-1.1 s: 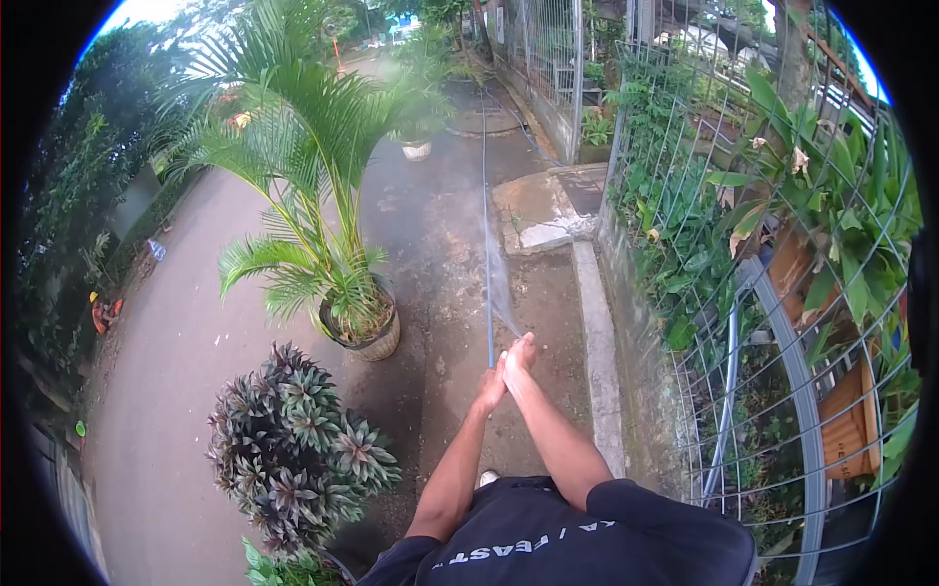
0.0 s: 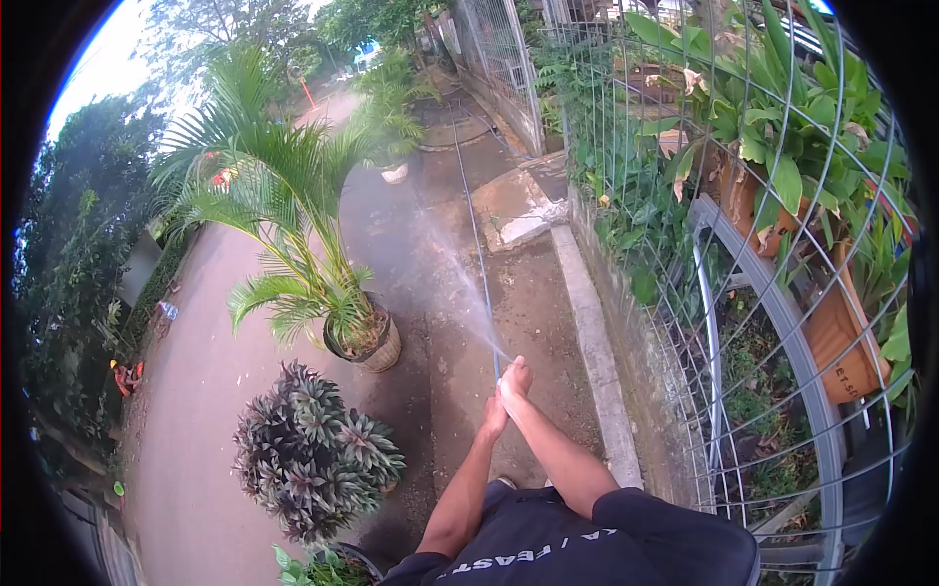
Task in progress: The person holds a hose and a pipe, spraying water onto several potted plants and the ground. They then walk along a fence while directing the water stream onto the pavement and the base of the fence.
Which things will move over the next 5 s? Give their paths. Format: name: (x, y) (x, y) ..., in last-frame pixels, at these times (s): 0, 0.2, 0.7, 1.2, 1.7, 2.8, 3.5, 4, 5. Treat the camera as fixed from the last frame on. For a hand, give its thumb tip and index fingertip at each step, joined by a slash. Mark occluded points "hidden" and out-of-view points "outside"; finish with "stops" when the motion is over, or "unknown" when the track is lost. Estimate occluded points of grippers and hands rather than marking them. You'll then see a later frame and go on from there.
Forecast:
blue water hose: (493, 340) (497, 355) (448, 402) (447, 436) (451, 447) (499, 549) outside outside outside
left hand: (497, 383)/(508, 386) (510, 381)/(521, 390) (455, 430)/(476, 433) (463, 465)/(483, 470) (466, 478)/(483, 468) (517, 581)/outside outside outside outside
right hand: (522, 356)/(507, 374) (535, 357)/(518, 372) (481, 406)/(464, 421) (483, 447)/(469, 459) (487, 462)/(475, 469) (551, 544)/(536, 552) outside outside outside

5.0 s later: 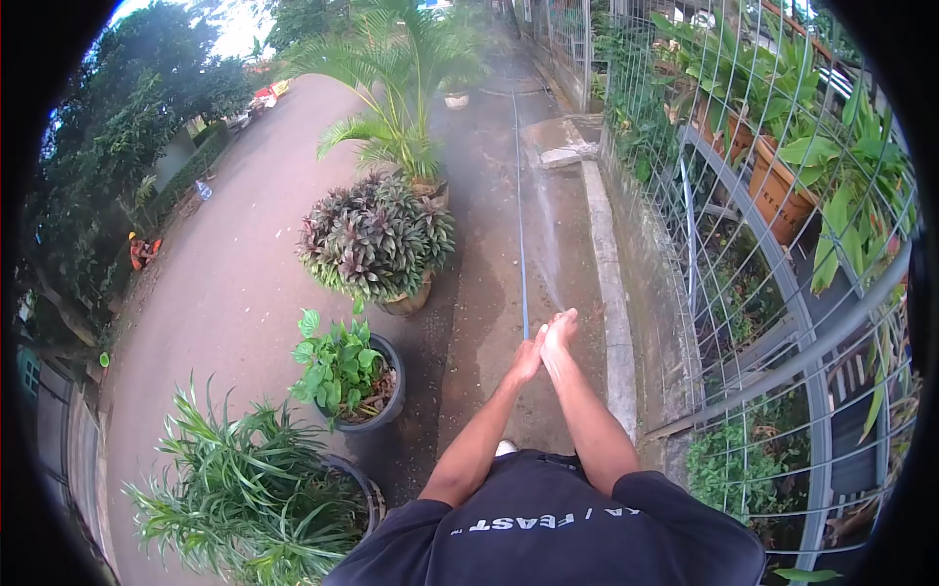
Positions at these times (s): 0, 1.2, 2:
blue water hose: (525, 299) (552, 401) (519, 478)
left hand: (543, 327)/(546, 351) (562, 436)/(562, 452) (525, 510)/(526, 519)
right hand: (573, 309)/(558, 319) (600, 414)/(585, 426) (565, 492)/(549, 504)

